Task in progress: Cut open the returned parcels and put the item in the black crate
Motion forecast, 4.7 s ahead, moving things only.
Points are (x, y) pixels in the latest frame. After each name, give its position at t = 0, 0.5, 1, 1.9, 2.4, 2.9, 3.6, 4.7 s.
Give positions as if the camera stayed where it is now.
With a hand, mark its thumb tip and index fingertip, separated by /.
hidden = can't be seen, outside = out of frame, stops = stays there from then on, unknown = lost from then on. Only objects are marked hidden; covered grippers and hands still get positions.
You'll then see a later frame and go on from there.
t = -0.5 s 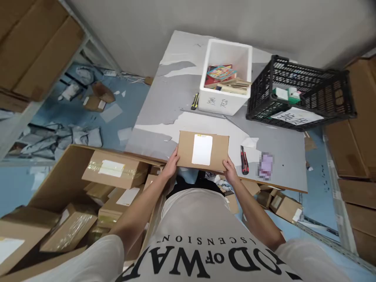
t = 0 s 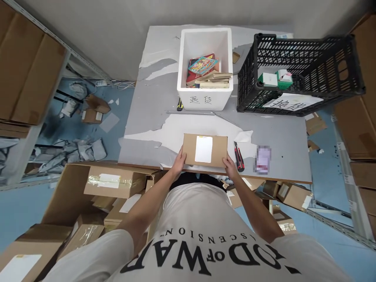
left hand: (187, 152)/(186, 144) (186, 166)/(186, 156) (182, 155)/(184, 153) (178, 153)/(181, 150) (183, 160)/(185, 157) (184, 144)/(184, 148) (185, 162)/(187, 157) (179, 147)/(181, 153)
right hand: (223, 158)/(223, 149) (219, 169)/(222, 156) (224, 159)/(221, 160) (228, 157)/(225, 155) (219, 164)/(219, 163) (222, 148)/(221, 155) (218, 164)/(218, 158) (224, 149)/(221, 151)

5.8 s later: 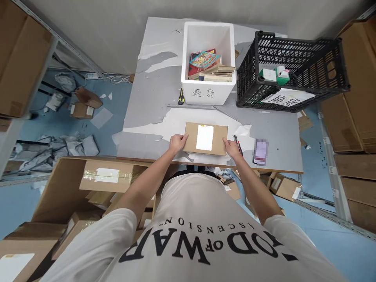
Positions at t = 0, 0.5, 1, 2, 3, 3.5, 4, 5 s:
red and black utility knife: (239, 146) (239, 146) (239, 146) (240, 144) (222, 139) (242, 150) stops
left hand: (187, 135)/(185, 143) (187, 155)/(188, 148) (187, 148)/(185, 142) (189, 148)/(188, 142) (192, 152)/(193, 145) (192, 153)/(196, 146) (192, 153)/(196, 146) (201, 156)/(201, 129)
right hand: (223, 138)/(222, 146) (220, 157)/(221, 146) (225, 147)/(223, 146) (240, 148)/(242, 148) (234, 142)/(220, 138) (258, 159)/(240, 149) unknown

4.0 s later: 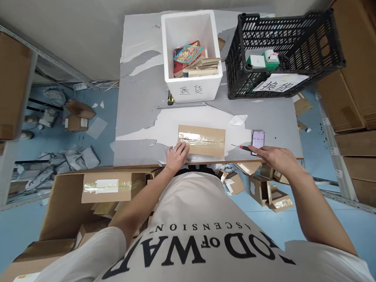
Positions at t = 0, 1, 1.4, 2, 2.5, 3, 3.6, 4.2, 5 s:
small taped cardboard parcel: (201, 141) (204, 139) (204, 140) (204, 140) (201, 138) (199, 132) (198, 135) stops
red and black utility knife: (235, 146) (235, 147) (236, 149) (247, 158) (228, 151) (223, 112) (218, 110) (218, 153) (220, 116)
left hand: (187, 154)/(190, 146) (196, 156)/(193, 128) (196, 155)/(193, 128) (197, 155)/(193, 128) (180, 128)/(182, 124) (182, 149)/(180, 146) (184, 159)/(183, 151) (186, 118)/(186, 116) unknown

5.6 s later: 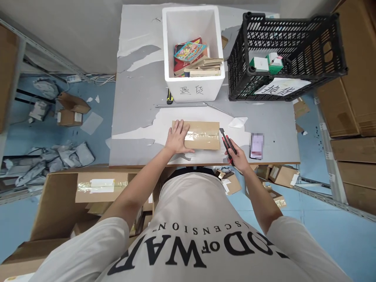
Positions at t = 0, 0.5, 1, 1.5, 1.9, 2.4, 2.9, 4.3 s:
red and black utility knife: (228, 145) (233, 157) (238, 144) (229, 141) (228, 147) (228, 158) stops
left hand: (195, 152)/(189, 125) (195, 154)/(189, 126) (196, 149)/(189, 127) (191, 154)/(195, 146) (192, 157)/(194, 148) (188, 156)/(195, 148) (173, 150)/(177, 128) (190, 152)/(179, 131)
right hand: (228, 149)/(230, 139) (234, 161)/(231, 150) (238, 152)/(241, 143) (227, 147)/(230, 139) (199, 141)/(199, 128) (204, 116)/(209, 112) (204, 150)/(203, 138) (212, 148)/(220, 129)

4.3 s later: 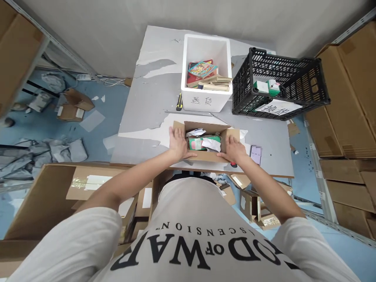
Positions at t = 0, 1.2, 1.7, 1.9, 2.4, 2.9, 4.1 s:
crumpled white paper with blue print: (196, 133) (201, 133) (193, 135) (164, 150) stops
crumpled white paper: (211, 143) (208, 142) (248, 150) (186, 170) (169, 158) hidden hidden
green and white product box: (203, 143) (203, 143) (203, 143) (203, 143) (203, 143) (195, 141) (202, 137)
left hand: (197, 155)/(188, 135) (196, 134)/(197, 133) (188, 138)/(186, 136) (163, 150)/(160, 146) (159, 146)/(154, 139) (192, 153)/(196, 152) (190, 154)/(194, 151)
right hand: (217, 154)/(225, 137) (211, 146)/(208, 140) (243, 152)/(248, 145) (189, 169)/(188, 163) (176, 169)/(172, 156) (202, 144)/(192, 140) (206, 144)/(206, 137)

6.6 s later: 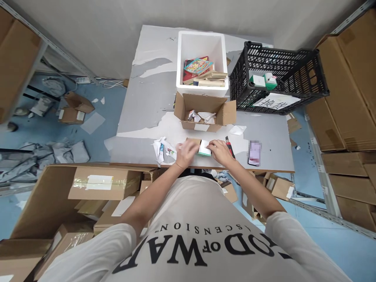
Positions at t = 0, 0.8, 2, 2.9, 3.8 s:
green and white product box: (204, 149) (205, 148) (204, 150) (204, 148) (190, 151)
cream bottle with steel lid: hidden (205, 146) (207, 146) (218, 111) (220, 120)
left hand: (196, 150)/(197, 142) (204, 156)/(202, 151) (204, 155)/(203, 140) (213, 150)/(197, 121) (209, 150)/(211, 135)
right hand: (212, 149)/(206, 149) (211, 144)/(209, 142) (205, 152)/(209, 142) (243, 85)/(237, 85) (246, 86)/(237, 85)

